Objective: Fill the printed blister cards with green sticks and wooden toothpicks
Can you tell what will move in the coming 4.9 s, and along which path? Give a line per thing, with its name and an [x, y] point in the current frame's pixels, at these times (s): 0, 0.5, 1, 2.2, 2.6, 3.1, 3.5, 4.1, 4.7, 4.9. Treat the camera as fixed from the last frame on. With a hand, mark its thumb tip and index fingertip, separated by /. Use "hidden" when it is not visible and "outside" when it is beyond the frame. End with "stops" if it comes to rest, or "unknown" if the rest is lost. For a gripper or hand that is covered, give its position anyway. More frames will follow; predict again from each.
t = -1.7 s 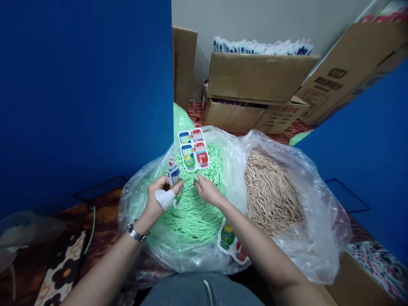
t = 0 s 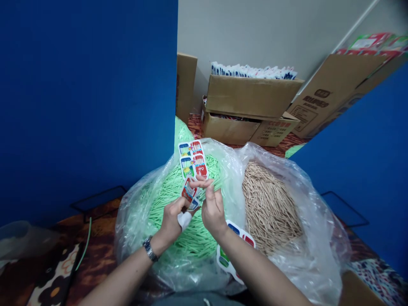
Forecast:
printed blister card: [191, 194] [192, 197] [192, 195] [204, 185] [199, 168] [197, 174] [196, 180] [198, 170] stops
printed blister card: [237, 247] [237, 247] [237, 247] [237, 247] [237, 247] [242, 248] [244, 245] [214, 198] [215, 209] [215, 211]
left hand: [193, 208]/[188, 214] [198, 211]/[188, 214] [195, 209]/[191, 215] [201, 190]/[198, 186] [195, 166]/[187, 168] unknown
right hand: [211, 187]/[198, 185] [215, 191]/[201, 192] [205, 195]/[198, 189] [222, 190]/[224, 180] [243, 240]/[246, 231] [245, 236]/[252, 236] [247, 230]/[247, 233] [223, 200]/[221, 199] [230, 219]/[226, 216] [230, 220]/[226, 217]

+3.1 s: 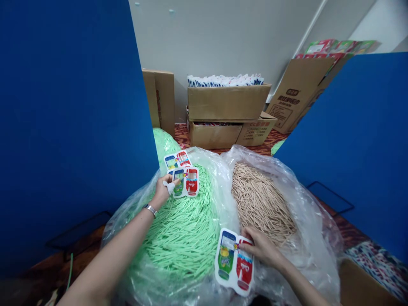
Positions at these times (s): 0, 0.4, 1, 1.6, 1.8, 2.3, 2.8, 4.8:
printed blister card: [235, 261] [237, 257] [193, 214] [195, 227] [196, 229] [203, 228] [186, 183] [186, 184]
printed blister card: hidden hidden [233, 267] [233, 267] [233, 267] [233, 267] [235, 261] [217, 238]
right hand: [241, 244]/[248, 243] [242, 238]/[243, 241] [210, 212]/[207, 210] [219, 231]/[213, 229] [219, 232]/[213, 230] [226, 234]/[220, 232] [242, 249]/[242, 233] [233, 229]/[228, 232]

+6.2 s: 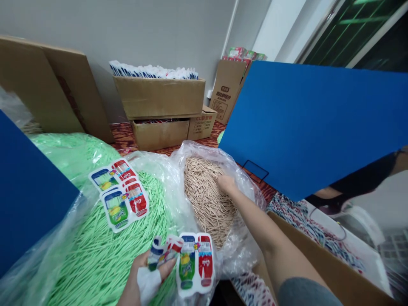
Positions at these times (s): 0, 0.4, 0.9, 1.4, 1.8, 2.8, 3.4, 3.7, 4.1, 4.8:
printed blister card: hidden [171, 248] [197, 216] [180, 231] [182, 237] [171, 232] [126, 242] [108, 246] [106, 246] [104, 247]
bunch of wooden toothpicks: hidden [222, 185] [214, 227] [212, 200] [204, 199] [181, 212] hidden hidden hidden hidden
right hand: [216, 183]/[218, 180] [218, 185]/[217, 191] [201, 224]/[204, 228] [213, 182]/[210, 186] [204, 190]/[198, 192] [184, 216]/[180, 199] [123, 245]/[145, 234] [131, 244]/[125, 233] outside/[147, 289] [134, 279]/[138, 283]

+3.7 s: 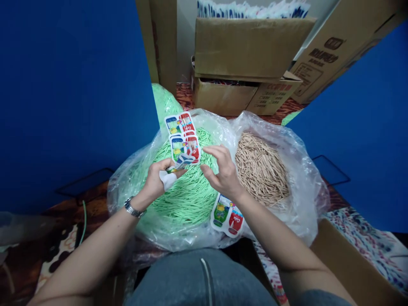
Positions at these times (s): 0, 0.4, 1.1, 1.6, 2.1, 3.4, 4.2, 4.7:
printed blister card: [182, 164] [180, 164] [178, 165] [177, 166] [186, 174] [191, 176] [188, 153] [185, 151]
bunch of green sticks: hidden hidden [191, 189] [193, 184] [217, 158] [198, 162] hidden hidden
right hand: [200, 168]/[196, 159] [190, 216]/[192, 207] [190, 194]/[191, 198] [192, 187]/[193, 192] [220, 154]/[213, 155] [207, 157]/[203, 153] [218, 167]/[217, 159] [234, 206]/[240, 201]

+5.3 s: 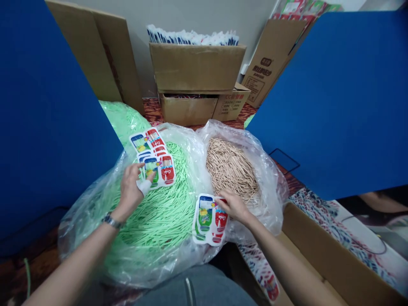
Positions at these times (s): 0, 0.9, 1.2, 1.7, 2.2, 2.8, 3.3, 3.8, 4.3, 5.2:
printed blister card: [212, 218] [193, 210] [190, 209] [189, 210] [190, 210] [225, 171] [198, 187] [188, 204] [214, 206] [198, 199]
bunch of wooden toothpicks: hidden hidden hidden hidden [243, 166] [234, 193] [232, 178] [224, 175] [228, 171] [228, 176]
right hand: [217, 200]/[218, 201] [203, 207]/[197, 206] [231, 175]/[228, 175] [231, 173]/[234, 169] [238, 168]/[237, 168] [235, 188]/[230, 191] [228, 178]/[225, 181] [222, 173]/[220, 175] [228, 170]/[222, 171] [226, 173]/[221, 174]

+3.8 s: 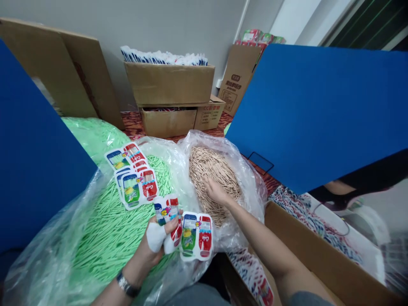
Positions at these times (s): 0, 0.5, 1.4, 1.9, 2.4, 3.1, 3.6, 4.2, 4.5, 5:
printed blister card: [168, 221] [193, 219] [180, 213] [172, 211] [155, 210] [159, 216] [151, 216] [140, 216] [135, 212] [130, 210]
left hand: [180, 220]/[181, 211] [204, 219]/[204, 205] [185, 223]/[180, 222] [179, 217]/[174, 215] [160, 216]/[156, 214] [161, 223]/[158, 221] unknown
right hand: [205, 182]/[203, 185] [207, 180]/[202, 181] [200, 185]/[196, 186] [193, 198]/[189, 179] [184, 229]/[188, 226] [200, 226]/[197, 220] [170, 212]/[166, 196] [143, 211]/[146, 206] [181, 251]/[183, 245] [179, 250]/[180, 246]

